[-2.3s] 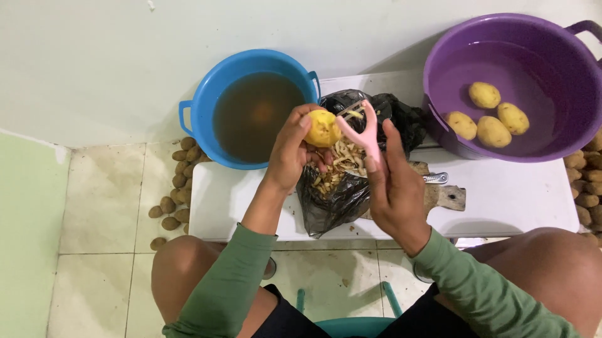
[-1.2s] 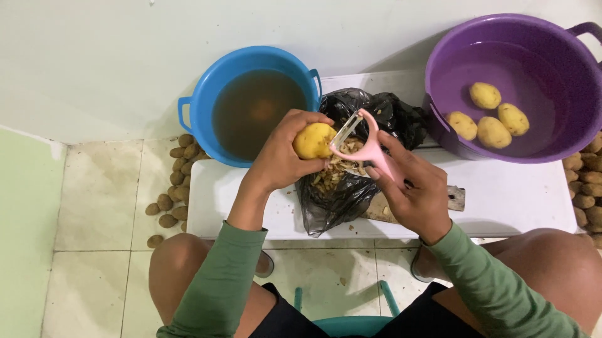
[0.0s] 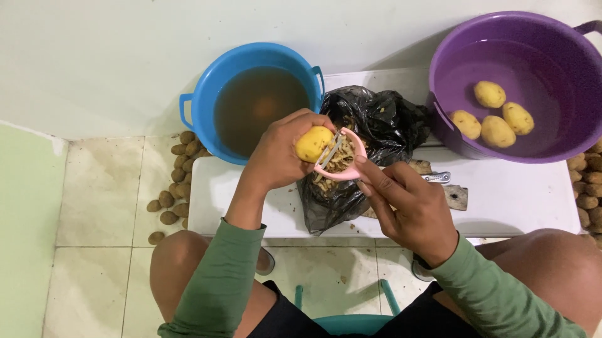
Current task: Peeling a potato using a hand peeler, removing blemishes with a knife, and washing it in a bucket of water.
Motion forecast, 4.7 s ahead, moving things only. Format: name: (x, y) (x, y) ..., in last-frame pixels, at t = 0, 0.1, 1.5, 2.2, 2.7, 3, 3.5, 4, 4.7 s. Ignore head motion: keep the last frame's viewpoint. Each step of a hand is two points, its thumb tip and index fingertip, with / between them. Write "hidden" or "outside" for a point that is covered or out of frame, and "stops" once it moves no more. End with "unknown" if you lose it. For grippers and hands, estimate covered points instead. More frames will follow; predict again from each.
peeled yellow potato: (314, 145) (313, 143) (324, 139) (318, 139) (321, 140) (309, 130) (312, 131) (315, 136) (312, 146)
pink hand peeler: (354, 165) (354, 165) (357, 156) (359, 159) (372, 146) (374, 142) (366, 149) (367, 150) (359, 161)
left hand: (314, 164)/(333, 129) (313, 162)/(332, 128) (330, 157)/(332, 121) (328, 159)/(330, 124) (325, 157)/(335, 123) (319, 146)/(316, 115) (330, 154)/(318, 117) (318, 152)/(330, 118) (327, 170)/(332, 132)
right hand: (369, 184)/(357, 163) (369, 183)/(357, 164) (369, 176)/(361, 152) (370, 177)/(359, 153) (383, 163)/(376, 139) (386, 155)/(378, 132) (375, 159)/(370, 141) (368, 168)/(370, 138) (368, 174)/(363, 148)

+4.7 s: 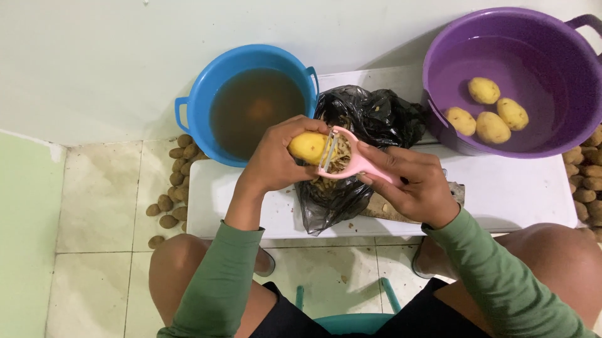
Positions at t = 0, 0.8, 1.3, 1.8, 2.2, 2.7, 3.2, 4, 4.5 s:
peeled yellow potato: (309, 147) (308, 148) (286, 132) (316, 138) (290, 130) (316, 152) (306, 154) (304, 145) (317, 151)
pink hand peeler: (356, 161) (359, 163) (388, 147) (370, 150) (360, 141) (352, 159) (358, 154) (376, 143) (378, 143)
left hand: (324, 171)/(329, 133) (328, 170)/(328, 134) (314, 146)/(297, 113) (334, 151)/(323, 109) (286, 113)/(303, 106) (310, 120)/(338, 124) (310, 129)/(328, 132) (324, 150)/(320, 130) (336, 149)/(333, 128)
right hand: (365, 175)/(360, 148) (369, 175)/(364, 146) (391, 167)/(390, 137) (373, 169)/(372, 137) (378, 157)/(375, 128) (369, 175)/(359, 150) (378, 164)/(366, 143) (383, 150)/(384, 134) (411, 175)/(405, 166)

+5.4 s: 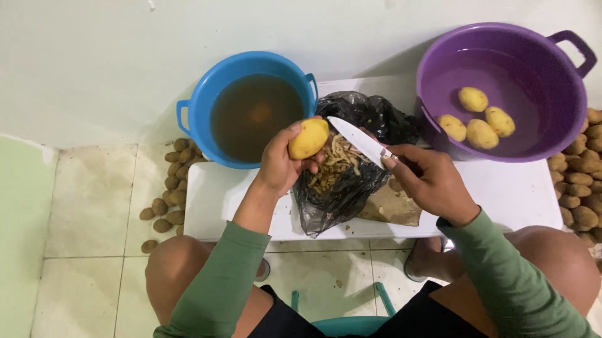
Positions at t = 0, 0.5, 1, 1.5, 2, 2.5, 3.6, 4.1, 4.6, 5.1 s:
peeled yellow potato: (309, 138) (307, 131) (308, 131) (309, 129) (307, 124) (319, 130) (308, 132) (308, 126) (304, 126) (320, 140)
steel knife: (378, 153) (364, 164) (366, 164) (364, 169) (360, 176) (373, 175) (367, 168) (361, 173) (361, 192) (376, 176)
left hand: (299, 128)/(320, 119) (304, 145)/(310, 106) (306, 144)/(313, 107) (308, 143)/(311, 104) (315, 137)/(305, 99) (324, 140)/(318, 106) (308, 141)/(313, 105) (313, 138)/(307, 101) (318, 138)/(310, 102) (330, 149)/(323, 117)
right hand: (386, 160)/(381, 153) (383, 172)/(376, 162) (384, 175)/(379, 162) (382, 178)/(376, 166) (372, 183)/(351, 176) (379, 168)/(355, 165) (379, 181)/(373, 166) (374, 179)/(368, 176) (363, 184)/(341, 182) (381, 169)/(356, 167)

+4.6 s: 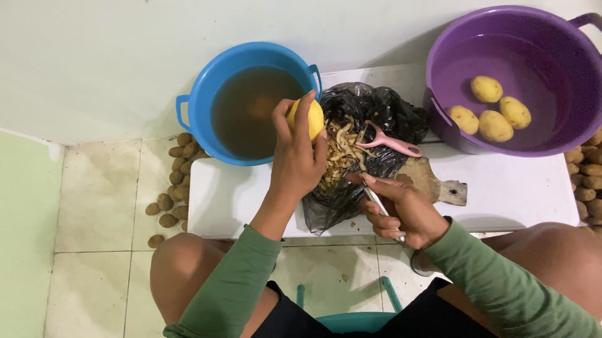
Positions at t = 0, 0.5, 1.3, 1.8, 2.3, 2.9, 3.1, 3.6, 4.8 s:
peeled yellow potato: (307, 119) (324, 133) (331, 153) (331, 140) (339, 140) (328, 135) (322, 131) (303, 131) (318, 139)
steel knife: (366, 190) (383, 174) (375, 155) (378, 160) (381, 151) (379, 150) (377, 157) (367, 171) (378, 175)
left hand: (321, 131)/(312, 93) (334, 143)/(326, 109) (324, 132)/(343, 129) (312, 119)/(342, 115) (342, 140)/(346, 120) (328, 136)/(329, 114) (330, 145)/(321, 111) (327, 141)/(312, 112) (337, 147)/(334, 121)
right hand: (368, 179)/(346, 177) (388, 163)/(361, 161) (382, 166)/(366, 169) (376, 174)/(380, 158) (380, 169)/(380, 150) (382, 175)/(383, 152) (375, 169)/(377, 141) (377, 187)/(372, 158) (393, 193)/(382, 163)

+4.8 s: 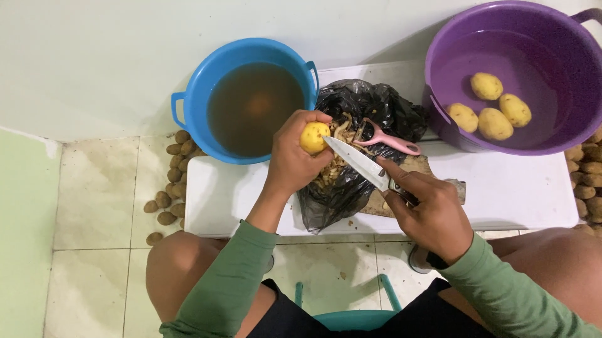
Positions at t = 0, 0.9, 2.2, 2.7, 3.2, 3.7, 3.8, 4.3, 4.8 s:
peeled yellow potato: (315, 138) (315, 137) (345, 163) (347, 162) (314, 145) (290, 133) (291, 133) (291, 132) (296, 133)
steel knife: (375, 175) (367, 182) (365, 159) (370, 149) (370, 147) (359, 170) (360, 171) stops
left hand: (334, 146)/(330, 119) (333, 143)/(324, 118) (367, 170)/(355, 144) (360, 174)/(351, 143) (334, 163)/(326, 123) (308, 147)/(300, 119) stops
right hand: (390, 193)/(380, 162) (373, 197)/(371, 174) (367, 164)/(365, 153) (372, 158)/(373, 156) (364, 157)/(372, 148) (372, 187)/(365, 160) (371, 187)/(366, 160) (370, 186)/(365, 157) (368, 191)/(363, 163)

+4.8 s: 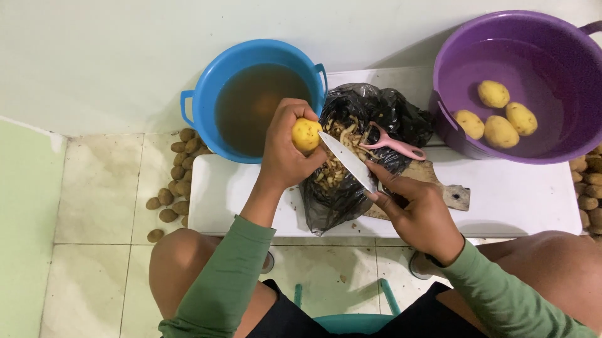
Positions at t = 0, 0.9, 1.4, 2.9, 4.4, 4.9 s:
peeled yellow potato: (306, 134) (339, 157) (352, 170) (313, 133) (315, 132) (329, 141)
steel knife: (365, 177) (386, 153) (381, 160) (366, 172) (359, 180) (374, 160)
left hand: (319, 147)/(313, 122) (352, 174)/(347, 137) (359, 188)/(361, 149) (340, 133)/(321, 112) (341, 130)/(318, 110) (347, 142)/(329, 112)
right hand: (375, 194)/(370, 166) (379, 176)/(381, 170) (379, 172)/(387, 184) (380, 179)/(373, 166) (373, 190)/(358, 181) (386, 170)/(375, 166)

